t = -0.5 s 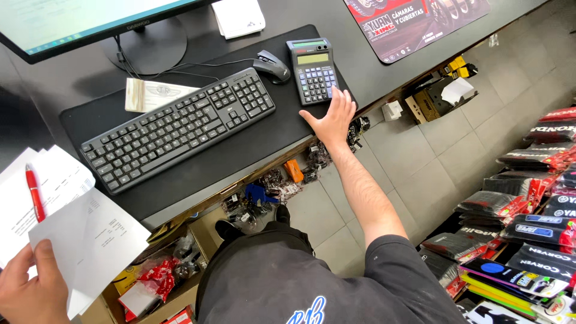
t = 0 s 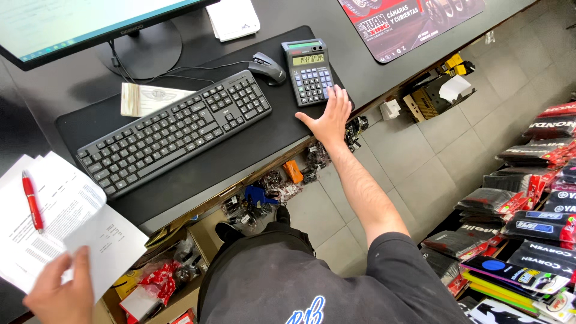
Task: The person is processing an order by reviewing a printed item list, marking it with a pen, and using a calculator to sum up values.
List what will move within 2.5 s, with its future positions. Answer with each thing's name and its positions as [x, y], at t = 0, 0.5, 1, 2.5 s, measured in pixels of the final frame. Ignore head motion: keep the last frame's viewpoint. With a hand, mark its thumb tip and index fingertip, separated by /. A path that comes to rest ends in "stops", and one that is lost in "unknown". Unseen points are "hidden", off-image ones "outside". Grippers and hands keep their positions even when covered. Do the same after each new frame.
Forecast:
left hand: [84, 251]/[76, 253] [126, 255]/[112, 249] [130, 255]/[117, 251] [126, 234]/[90, 242]
right hand: [297, 113]/[330, 87] [304, 99]/[326, 76] [303, 109]/[321, 94] [284, 132]/[297, 106]

